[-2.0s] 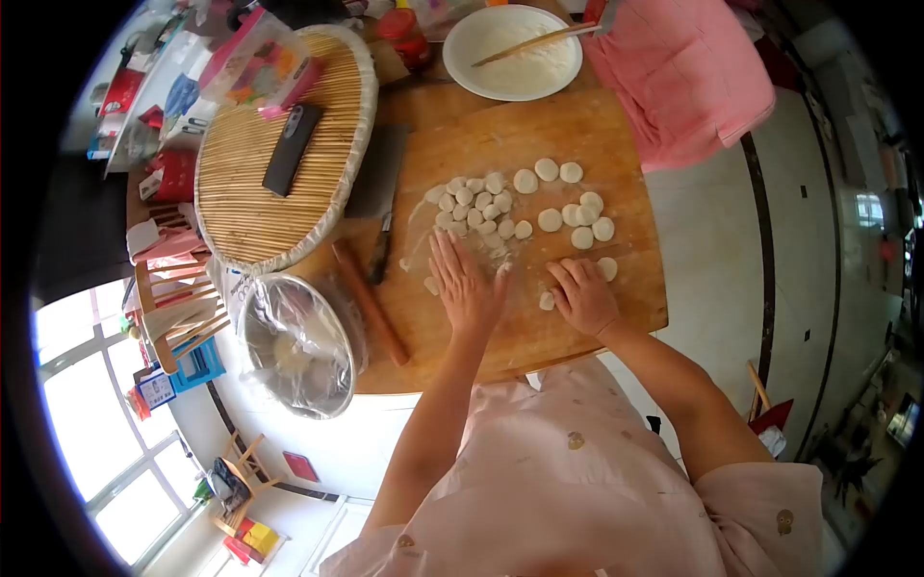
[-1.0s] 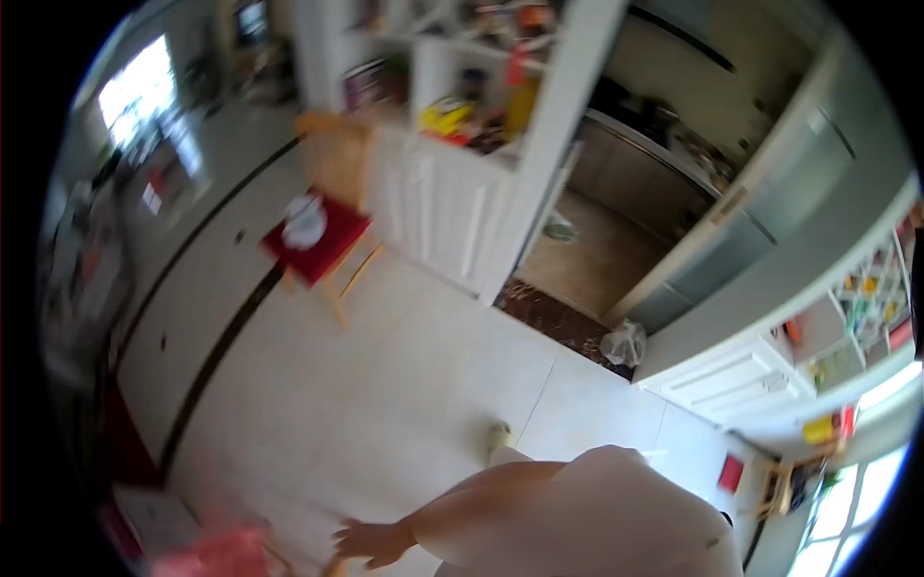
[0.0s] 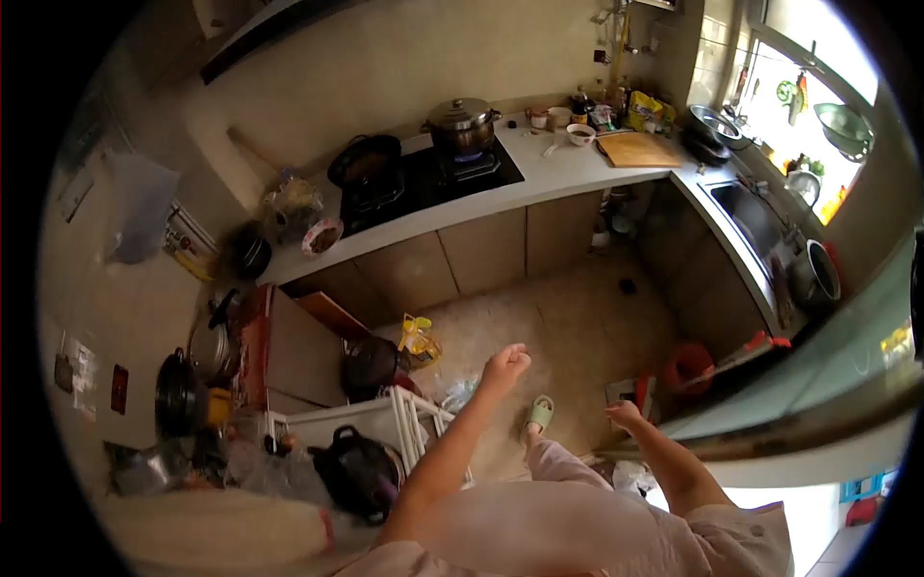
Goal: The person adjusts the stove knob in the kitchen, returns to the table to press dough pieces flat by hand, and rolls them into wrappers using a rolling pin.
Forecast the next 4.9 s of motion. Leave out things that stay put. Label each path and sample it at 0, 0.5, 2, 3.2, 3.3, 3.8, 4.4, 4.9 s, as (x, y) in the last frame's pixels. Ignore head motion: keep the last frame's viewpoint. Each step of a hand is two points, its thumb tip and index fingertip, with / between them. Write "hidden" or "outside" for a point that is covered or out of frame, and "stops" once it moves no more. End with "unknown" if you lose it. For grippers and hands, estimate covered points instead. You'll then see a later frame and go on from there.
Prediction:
left hand: (524, 359)/(520, 349) (447, 203)/(437, 206) (574, 288)/(590, 286) outside outside outside outside outside
right hand: (599, 410)/(605, 414) (620, 323)/(625, 323) (579, 406)/(581, 416) outside outside outside outside outside

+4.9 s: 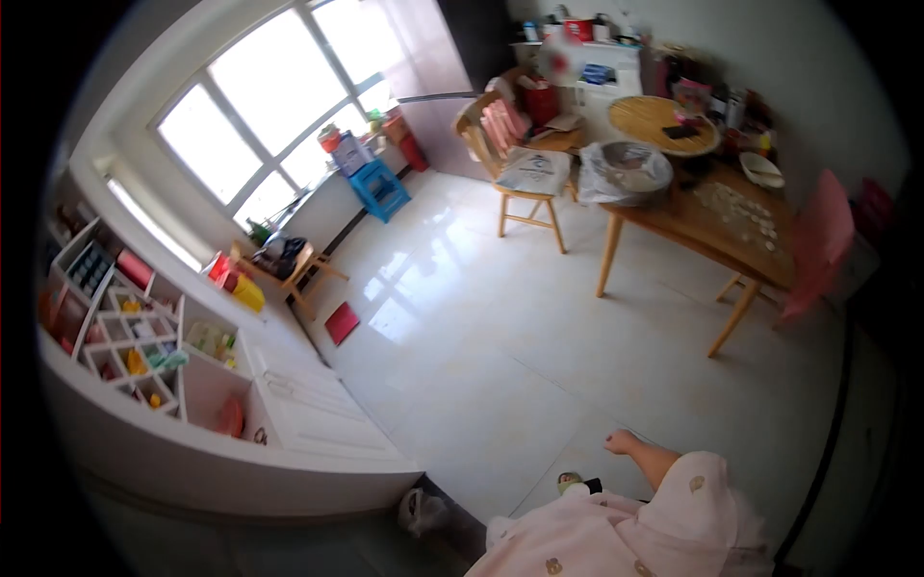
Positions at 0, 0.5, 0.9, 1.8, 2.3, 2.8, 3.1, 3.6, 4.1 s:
left hand: (407, 486)/(401, 481) (465, 366)/(463, 365) (653, 235)/(653, 232) (706, 208)/(706, 201) (710, 205)/(711, 197) (719, 210)/(714, 189) (724, 213)/(715, 191) (724, 211)/(723, 207) (728, 201)/(728, 192)
right hand: (605, 448)/(606, 444) (658, 390)/(658, 391) (736, 292)/(737, 291) (743, 230)/(743, 221) stops

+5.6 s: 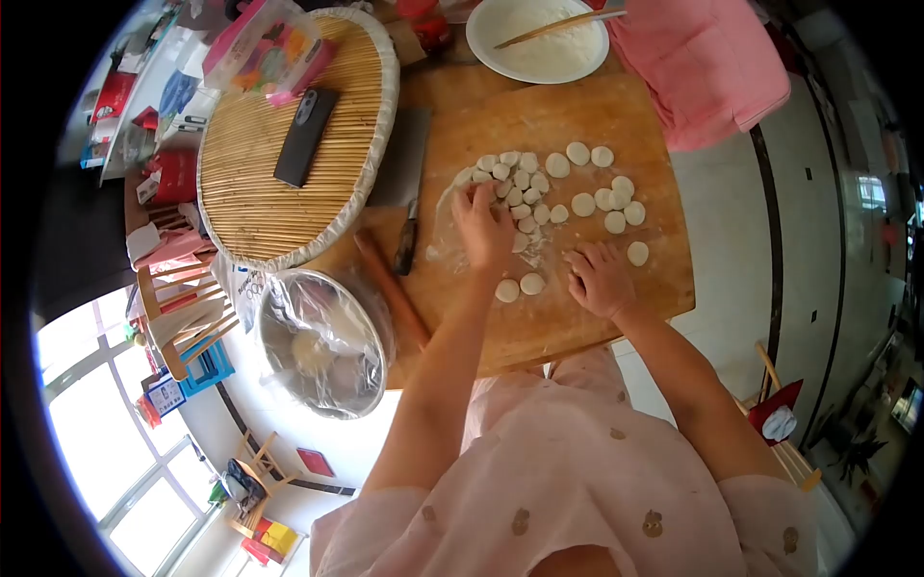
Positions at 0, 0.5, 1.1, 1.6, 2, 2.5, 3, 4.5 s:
small white dough piece: hidden hidden hidden (481, 183) (481, 183) (460, 270) (458, 287) (493, 278)
small white dough piece: hidden hidden (486, 161) (486, 161) (486, 161) (486, 161) (486, 161) (455, 262)
left hand: (505, 207)/(488, 186) (488, 246)/(452, 207) (481, 193)/(471, 169) (485, 249)/(455, 210) (492, 223)/(457, 186) (469, 275)/(461, 252) (470, 294)/(453, 271) (463, 265)/(456, 242)

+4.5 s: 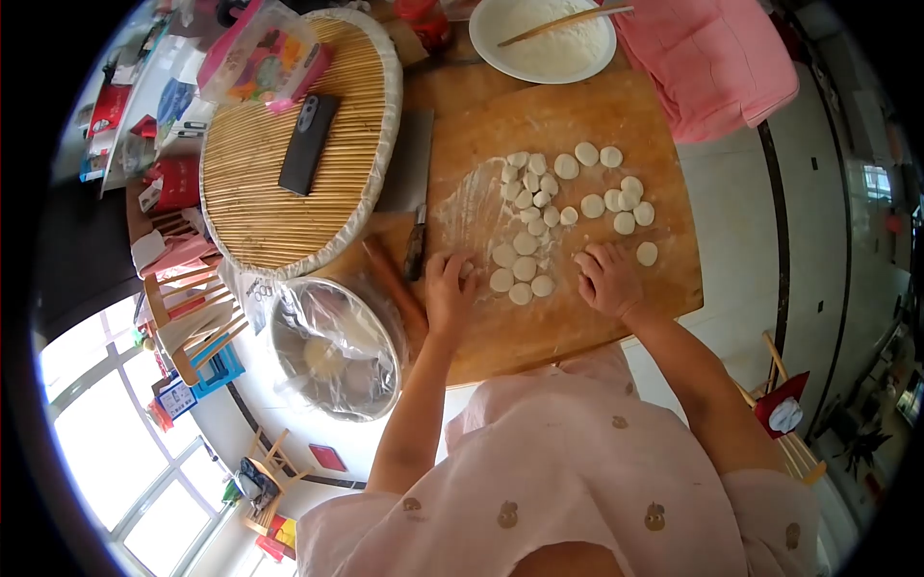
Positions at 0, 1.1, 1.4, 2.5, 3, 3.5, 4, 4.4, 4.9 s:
left hand: (473, 269)/(466, 246) (488, 266)/(470, 234) (490, 259)/(472, 226) (538, 280)/(509, 242) (536, 295)/(515, 261) (531, 252)/(519, 227) (490, 237)/(467, 210) (505, 259)/(471, 226) (517, 230)/(504, 206)
right hand: (584, 275)/(578, 256) (547, 266)/(552, 222) (542, 255)/(543, 213) (558, 243)/(555, 211) (534, 240)/(538, 223) (539, 236)/(552, 220) (560, 298)/(567, 264) (569, 298)/(577, 260) (573, 297)/(577, 263)

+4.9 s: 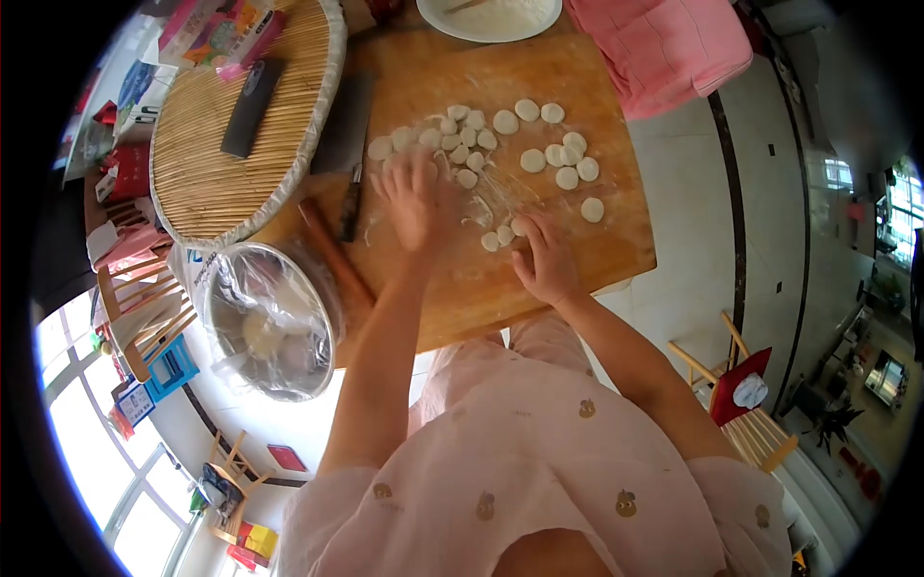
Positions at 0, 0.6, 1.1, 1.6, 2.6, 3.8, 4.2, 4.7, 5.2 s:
small white dough piece: (518, 226) (528, 236) (528, 236) (528, 235) (529, 231) (506, 253) stops
small white dough piece: (505, 234) hidden hidden (441, 230) hidden (475, 250) stops
left hand: (452, 183)/(439, 157) (453, 259)/(438, 226) (478, 228)/(432, 185) (450, 237)/(443, 217) (523, 244)/(529, 216) (490, 186)/(481, 147) (428, 247)/(425, 225) (451, 222)/(409, 182) (474, 163)/(459, 140)
right hand: (515, 255)/(518, 216) (530, 249)/(526, 224) (526, 249)/(527, 217) (526, 248)/(530, 217) (535, 250)/(535, 218) stops

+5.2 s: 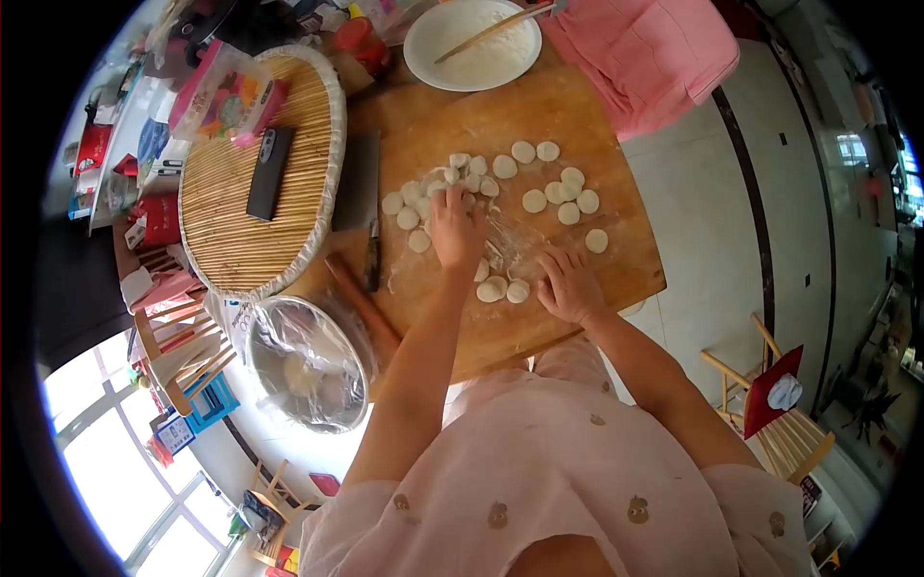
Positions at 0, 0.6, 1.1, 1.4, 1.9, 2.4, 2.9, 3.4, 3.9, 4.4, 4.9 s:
small white dough piece: hidden (429, 302) (443, 291) (451, 284) (465, 273) stops
left hand: (479, 210)/(462, 190) (437, 312)/(423, 295) (451, 277)/(406, 251) (457, 267)/(408, 240) (465, 196)/(455, 169) (460, 220)/(443, 202) (449, 265)/(442, 246) (456, 283)/(413, 250) (481, 249)/(437, 222) (457, 260)/(452, 241) (445, 295)/(419, 268)

